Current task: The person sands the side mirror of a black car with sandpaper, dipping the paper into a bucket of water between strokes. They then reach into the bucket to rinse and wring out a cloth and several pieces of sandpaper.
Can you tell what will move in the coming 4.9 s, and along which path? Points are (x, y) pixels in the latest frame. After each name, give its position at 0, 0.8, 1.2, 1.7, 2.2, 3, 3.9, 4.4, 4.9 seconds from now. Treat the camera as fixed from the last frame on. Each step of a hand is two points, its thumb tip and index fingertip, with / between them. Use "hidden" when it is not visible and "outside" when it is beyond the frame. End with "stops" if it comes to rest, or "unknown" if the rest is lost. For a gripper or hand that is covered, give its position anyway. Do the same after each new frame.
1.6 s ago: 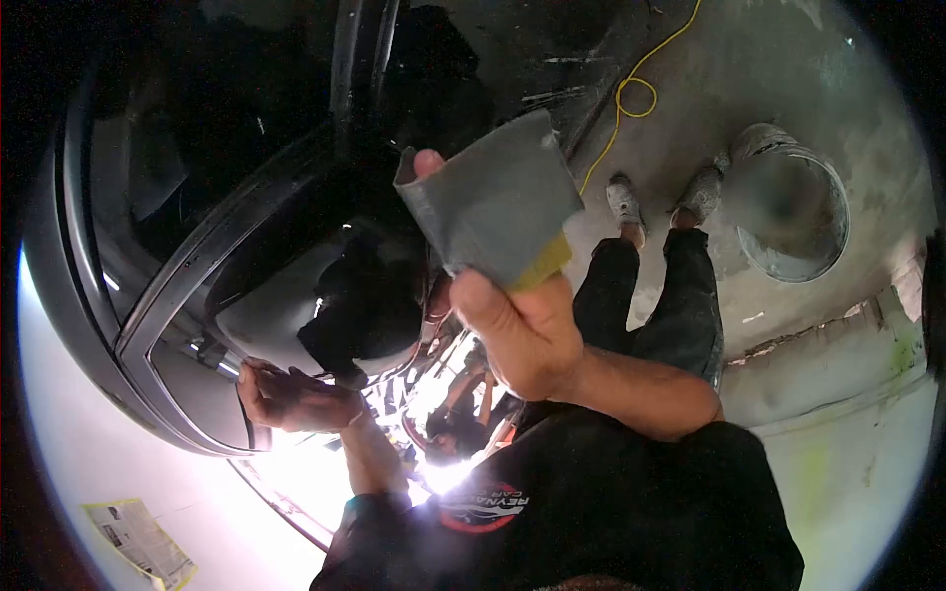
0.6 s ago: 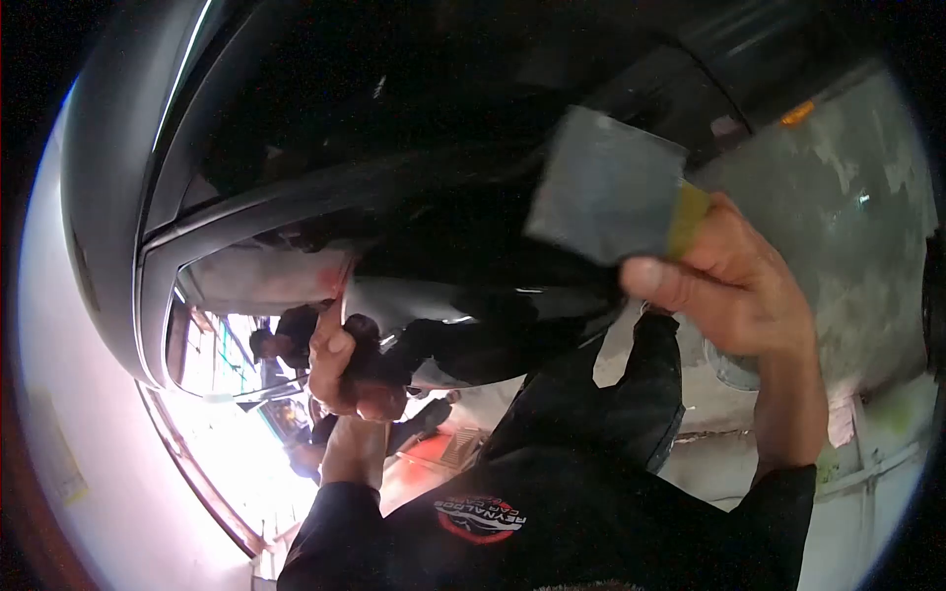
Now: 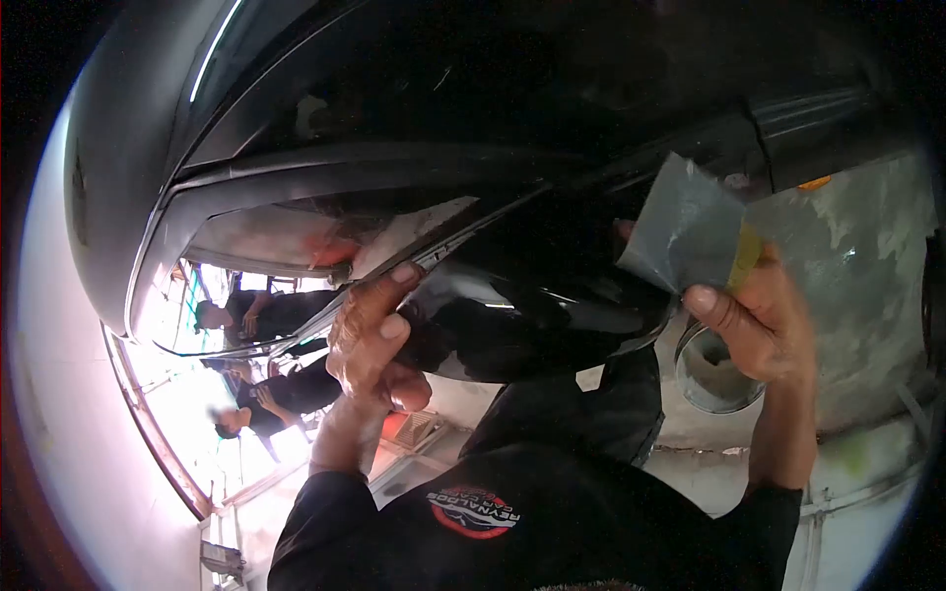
folded grey sandpaper with yellow backing: (690, 229) (575, 168) (652, 250) (650, 359) (706, 474) (713, 403) hidden hidden (726, 400)
left hand: (417, 413)/(384, 312) (401, 422)/(372, 311) (438, 458)/(420, 367) (464, 484)/(434, 392) (597, 521)/(613, 524) (677, 416)/(713, 437) (640, 366)/(668, 389) (662, 391)/(700, 402) (689, 404)/(732, 398)
right hand: (674, 292)/(672, 285) (579, 225)/(617, 235) (643, 319)/(674, 333) (587, 443)/(595, 415) (718, 481)/(736, 463) (726, 403)/(724, 395) (722, 317)/(724, 319) (753, 358)/(752, 355) (758, 401)/(758, 379)

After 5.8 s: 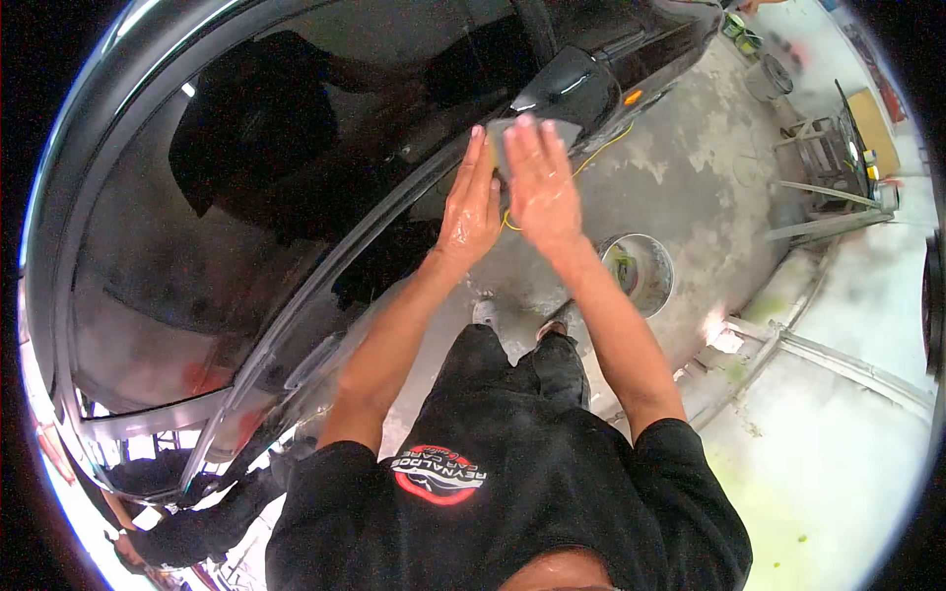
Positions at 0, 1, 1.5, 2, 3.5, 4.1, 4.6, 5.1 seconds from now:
folded grey sandpaper with yellow backing: (532, 145) (556, 97) (631, 84) (632, 80) (678, 72) (623, 55) (582, 51) (564, 39)
left hand: (490, 180)/(487, 134) (495, 182)/(491, 134) (606, 106)/(599, 66) (603, 96)/(596, 56) (630, 95)/(607, 84) (661, 96)/(650, 86) (574, 34)/(544, 32) (569, 35)/(535, 36)
right hand: (512, 174)/(509, 134) (534, 124)/(549, 86) (636, 89)/(623, 90) (639, 91)/(631, 83) (681, 72)/(671, 72) (630, 55)/(615, 57) (604, 58)/(572, 44) (591, 46)/(556, 33)

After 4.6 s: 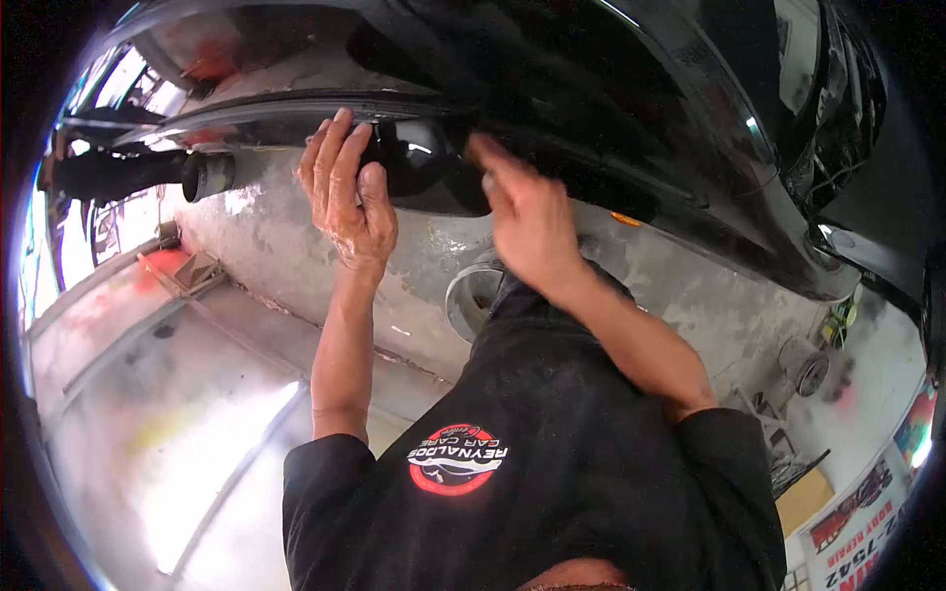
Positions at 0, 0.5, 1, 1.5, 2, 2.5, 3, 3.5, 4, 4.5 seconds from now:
folded grey sandpaper with yellow backing: (476, 157) (467, 125) (511, 151) (486, 129) (483, 133) (582, 236) (625, 280) (484, 305) (454, 193) (432, 190)
left hand: (371, 158)/(364, 123) (387, 148)/(382, 109) (387, 137)/(386, 104) (383, 137)/(386, 104) (381, 140)/(378, 107) (367, 184)/(330, 188) (579, 334)/(538, 261) (484, 317)/(473, 299) (464, 193)/(427, 190) (435, 188)/(410, 183)
right hand: (493, 186)/(477, 138) (491, 161)/(467, 110) (507, 177)/(494, 132) (499, 160)/(481, 113) (494, 153)/(480, 125) (588, 228)/(564, 209) (635, 259)/(619, 246) (440, 248)/(418, 228) (339, 189)/(313, 162) (333, 194)/(319, 149)

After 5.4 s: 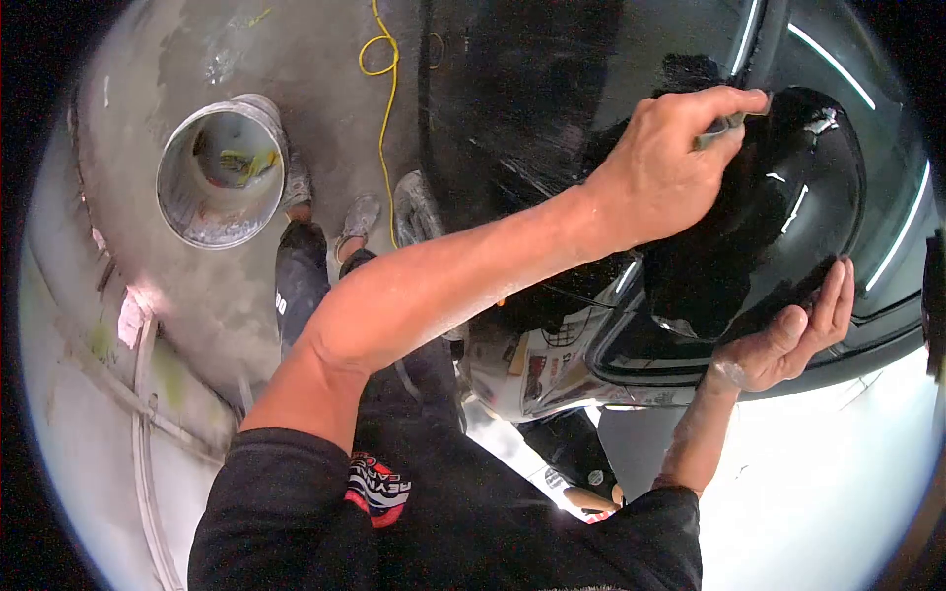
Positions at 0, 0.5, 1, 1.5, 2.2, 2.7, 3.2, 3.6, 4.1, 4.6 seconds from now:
folded grey sandpaper with yellow backing: (724, 129) (678, 195) (710, 199) (839, 204) (767, 381) (867, 287) (773, 367) (710, 335) (712, 341) (588, 373)
left hand: (736, 133)/(755, 108) (691, 195)/(727, 143) (706, 196)/(757, 147) (813, 199)/(874, 170) (761, 369)/(820, 373) (861, 294)/(883, 287) (737, 371)/(787, 369) (656, 359)/(701, 338) (682, 355)/(717, 329) (607, 354)/(655, 319)
right hand: (807, 319)/(837, 258) (810, 317)/(842, 264) (810, 313)/(842, 262) (816, 328)/(842, 271) (833, 407)/(878, 353) (800, 416)/(837, 359) (683, 463)/(711, 402) (650, 474)/(668, 409) (637, 455)/(646, 404) (625, 441)/(621, 388)

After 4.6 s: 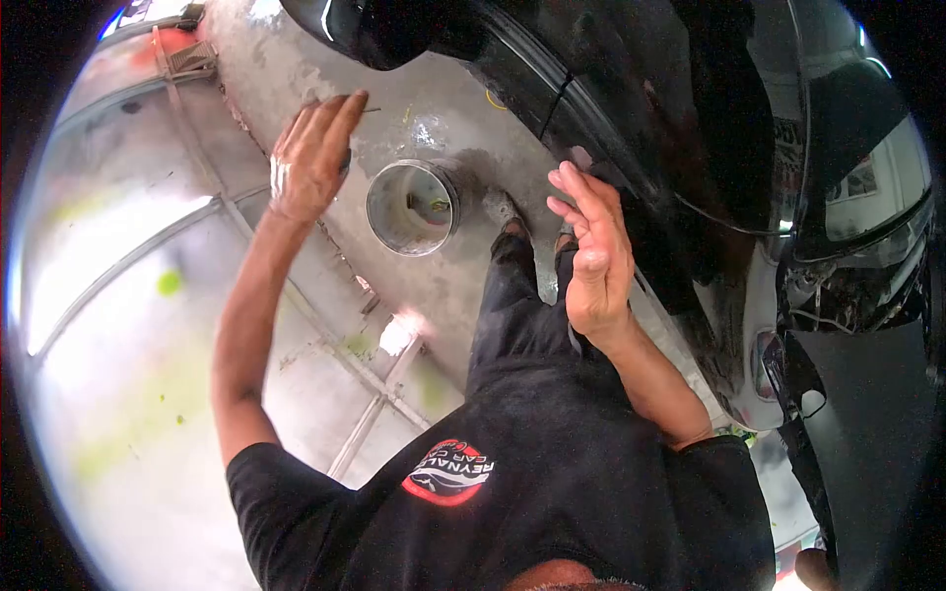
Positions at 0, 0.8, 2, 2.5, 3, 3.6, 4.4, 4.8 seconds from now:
folded grey sandpaper with yellow backing: (347, 140) (426, 90) (429, 74) (404, 48) (392, 31) (390, 16) (386, 39) (370, 55)
left hand: (343, 124)/(354, 87) (420, 72)/(410, 63) (428, 68)/(411, 44) (401, 48)/(385, 31) (385, 29)/(382, 13) (383, 18)/(390, 3) (386, 30)/(371, 16) (369, 49)/(359, 35)
right hand: (595, 255)/(563, 170) (537, 255)/(510, 192) (231, 38)/outside (258, 67)/outside (262, 46)/outside (267, 33)/outside (264, 27)/outside (271, 25)/outside

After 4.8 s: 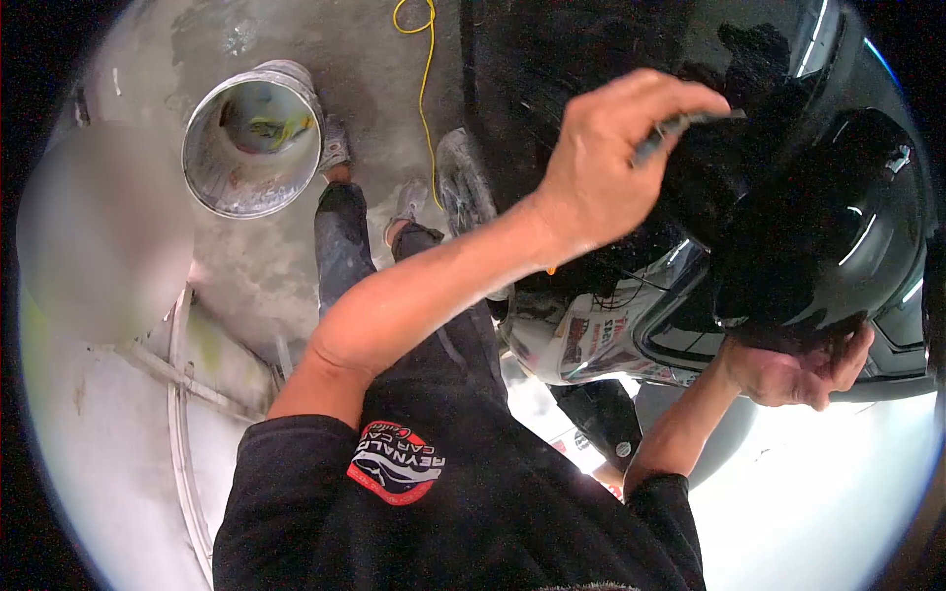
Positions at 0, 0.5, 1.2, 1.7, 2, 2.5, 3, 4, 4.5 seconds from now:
folded grey sandpaper with yellow backing: (673, 133) (725, 214) (771, 243) (911, 232) (858, 305) (912, 351) hidden hidden (904, 215)
left hand: (681, 121)/(718, 109) (707, 206)/(756, 185) (765, 250)/(805, 187) unknown
right hand: (823, 424)/(868, 328) (830, 429)/(872, 340) (826, 410)/(868, 332) (832, 413)/(867, 329) (835, 411)/(868, 334) (833, 448)/(883, 379) (826, 491)/(888, 414) (834, 475)/(891, 402) (839, 468)/(892, 394)

